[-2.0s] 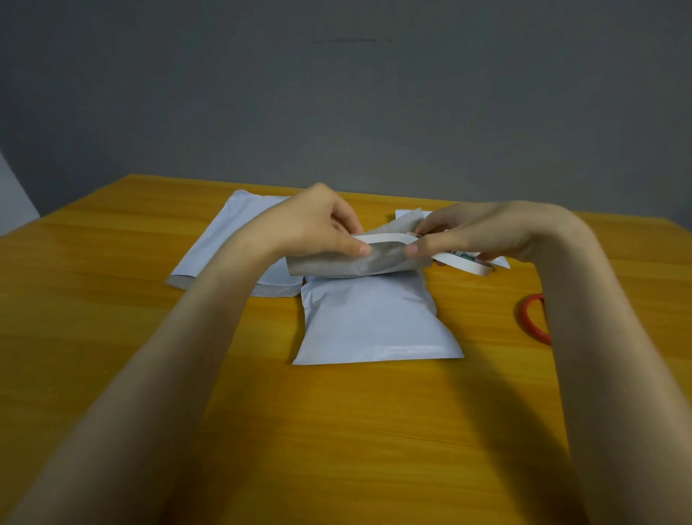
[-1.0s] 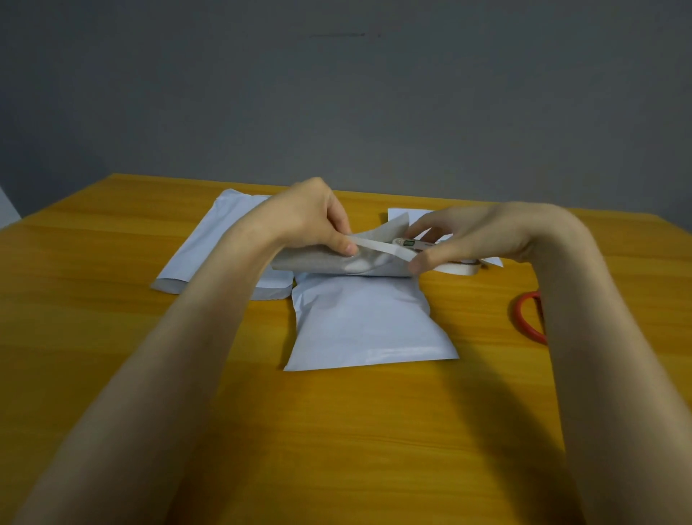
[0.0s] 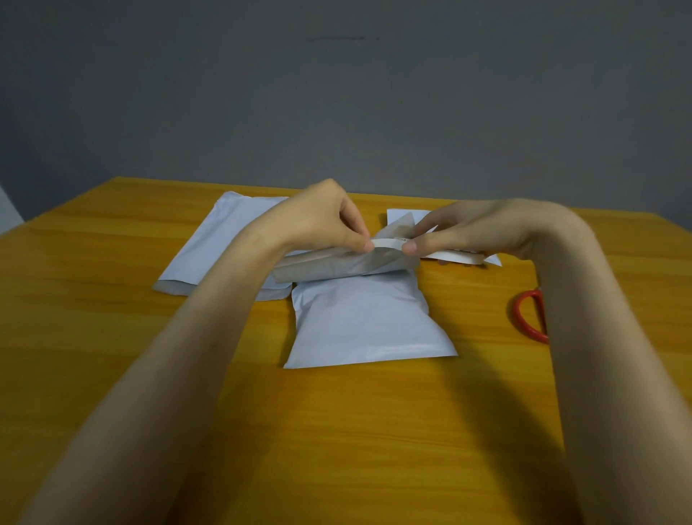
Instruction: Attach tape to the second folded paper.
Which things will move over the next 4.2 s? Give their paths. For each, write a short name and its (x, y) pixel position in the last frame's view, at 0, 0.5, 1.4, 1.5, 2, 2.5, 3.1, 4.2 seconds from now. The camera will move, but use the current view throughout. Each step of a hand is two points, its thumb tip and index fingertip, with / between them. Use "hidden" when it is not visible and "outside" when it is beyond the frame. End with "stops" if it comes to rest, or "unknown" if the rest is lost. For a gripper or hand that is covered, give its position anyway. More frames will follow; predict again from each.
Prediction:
roll of white tape: (447, 251) (447, 250) (442, 243) (442, 242) (439, 232) (441, 234) (443, 234) (455, 234)
left hand: (375, 246)/(377, 244) (377, 240)/(378, 243) (358, 234)/(383, 235) (359, 234)/(385, 233) (358, 235)/(383, 235) (371, 245)/(381, 251) (394, 239)/(401, 236) (394, 240)/(414, 238)
right hand: (401, 247)/(400, 235) (403, 246)/(403, 236) (396, 228)/(410, 219) (396, 227)/(410, 218) (396, 223)/(414, 209) (396, 225)/(413, 214) (399, 222)/(415, 211) (407, 239)/(431, 211)

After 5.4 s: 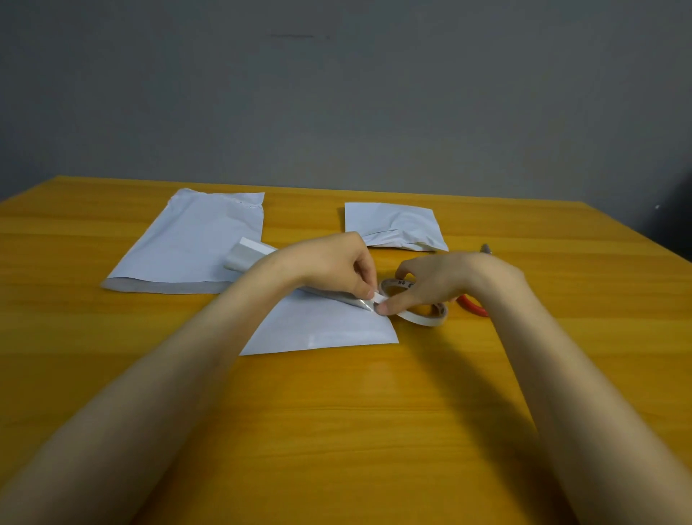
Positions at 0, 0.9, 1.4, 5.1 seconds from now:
roll of white tape: (413, 302) (392, 302) (392, 302) (372, 276)
red-handled scissors: (475, 300) (498, 293) (465, 252) (459, 270)
left hand: (377, 291)/(380, 296) (358, 285)/(362, 286) (357, 283)/(363, 282) (348, 282)/(351, 281)
right hand: (371, 310)/(397, 284) (482, 299)/(512, 298) (442, 245)/(470, 257) (442, 277)/(455, 272)

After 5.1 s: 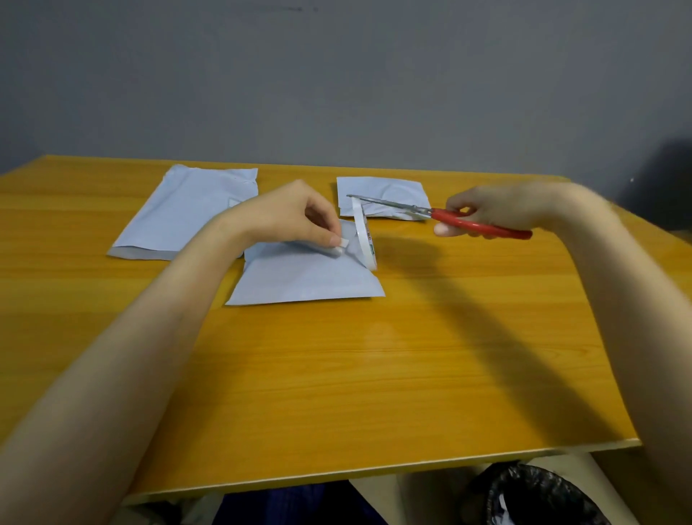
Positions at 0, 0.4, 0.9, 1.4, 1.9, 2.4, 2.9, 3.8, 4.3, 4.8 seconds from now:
white folded paper pouch with flap: (304, 265) (305, 258) (305, 258) (305, 258) (305, 258) (305, 258) (304, 257) (292, 261) (287, 260) (286, 260)
roll of white tape: (365, 237) (354, 205) (321, 184) (206, 214) (191, 268) (161, 279) stops
red-handled scissors: (443, 217) (441, 189) (442, 197) (436, 246) (433, 256) stops
left hand: (344, 242)/(346, 240) (365, 181)/(353, 179) (325, 144)/(325, 162) (233, 182)/(195, 208) (208, 273)/(183, 295) (212, 250)/(190, 242) (246, 221)/(248, 221) (271, 211)/(275, 201) stops
right hand: (429, 230)/(441, 230) (424, 205)/(438, 212) (416, 214)/(444, 202) (416, 253)/(449, 254) (433, 255)/(451, 266) (398, 243)/(407, 225) (357, 217)/(354, 218) (277, 197)/(275, 199) (276, 205)/(274, 204) (276, 210)/(273, 212)

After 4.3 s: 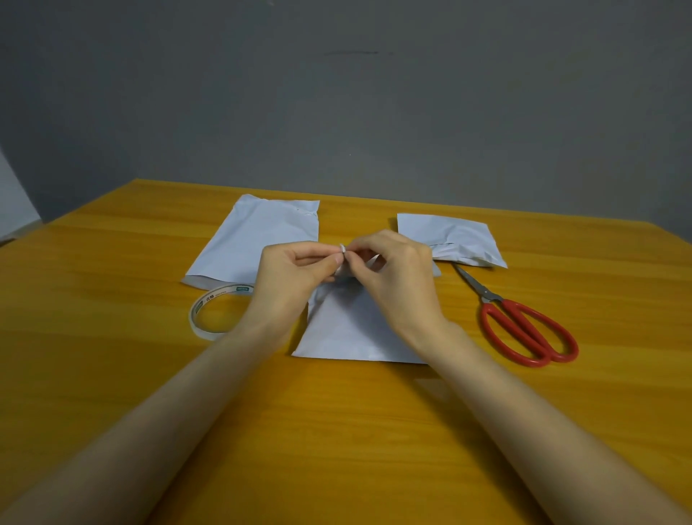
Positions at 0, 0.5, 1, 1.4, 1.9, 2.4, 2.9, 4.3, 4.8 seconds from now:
white tape backing strip: hidden hidden hidden hidden hidden hidden hidden (381, 238) (399, 240)
left hand: (339, 255)/(347, 245) (338, 254)/(346, 243) (337, 249)/(345, 240) (336, 250)/(346, 243) (337, 252)/(350, 246) (337, 251)/(350, 244) (336, 253)/(350, 245) (317, 250)/(321, 244) (321, 261)/(321, 256)
right hand: (347, 250)/(345, 249) (347, 255)/(343, 257) (351, 242)/(342, 246) (345, 247)/(340, 244) (346, 252)/(344, 255) (347, 252)/(344, 256) (345, 254)/(349, 260) (394, 236)/(390, 236) (422, 232)/(421, 231)

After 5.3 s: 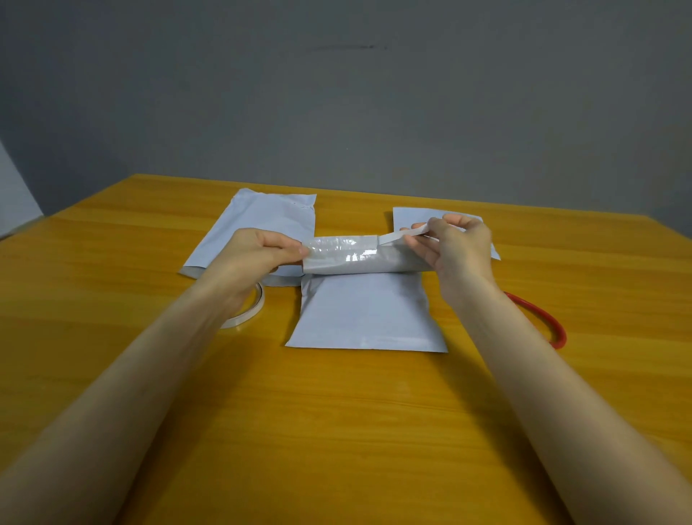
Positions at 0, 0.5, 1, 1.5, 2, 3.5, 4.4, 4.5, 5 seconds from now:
white tape backing strip: (404, 234) (399, 254) (418, 257) (438, 257) (455, 260) (477, 277) (481, 325) (482, 327) (462, 331)
left hand: (305, 248)/(306, 245) (308, 251)/(309, 250) (305, 255)/(307, 255) (301, 251)/(300, 250) (299, 251)/(301, 248) (295, 249)/(292, 244) (293, 235)/(288, 228) stops
right hand: (427, 221)/(440, 213) (392, 252)/(401, 250) (409, 253)/(414, 257) (439, 250)/(444, 260) (464, 255)/(470, 265) (488, 277)/(484, 294) (434, 264)/(439, 275) (425, 255)/(439, 279) (420, 260)/(426, 252)

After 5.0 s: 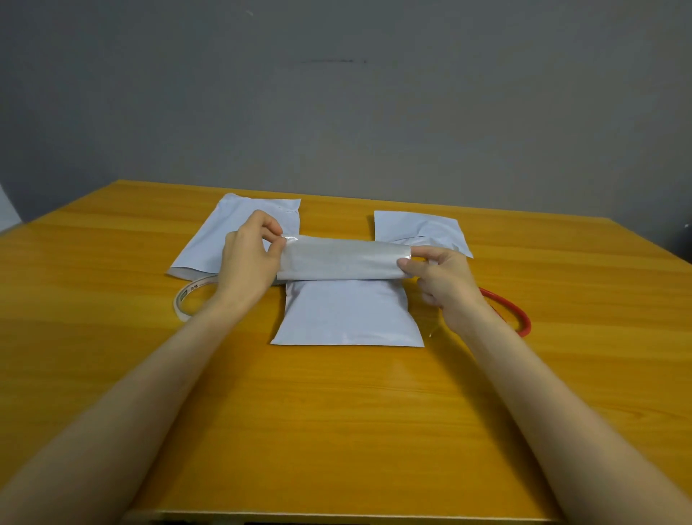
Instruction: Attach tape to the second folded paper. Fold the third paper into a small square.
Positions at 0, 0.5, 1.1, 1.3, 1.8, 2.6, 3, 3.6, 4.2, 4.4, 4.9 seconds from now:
white tape backing strip: (437, 323) (434, 324) (467, 305) (471, 269) (608, 333) outside outside outside outside outside hidden
left hand: (281, 232)/(277, 227) (283, 244)/(277, 234) (283, 229)/(274, 218) (389, 237)/(396, 238) (631, 349)/(639, 363) outside outside outside outside (566, 286)/(590, 210) (262, 234)/(264, 233)
right hand: (398, 257)/(402, 250) (396, 262)/(413, 243) (467, 240)/(452, 231) (485, 239)/(458, 227) (675, 297)/(675, 286) outside outside outside outside (652, 288)/(668, 246) (407, 256)/(409, 249)

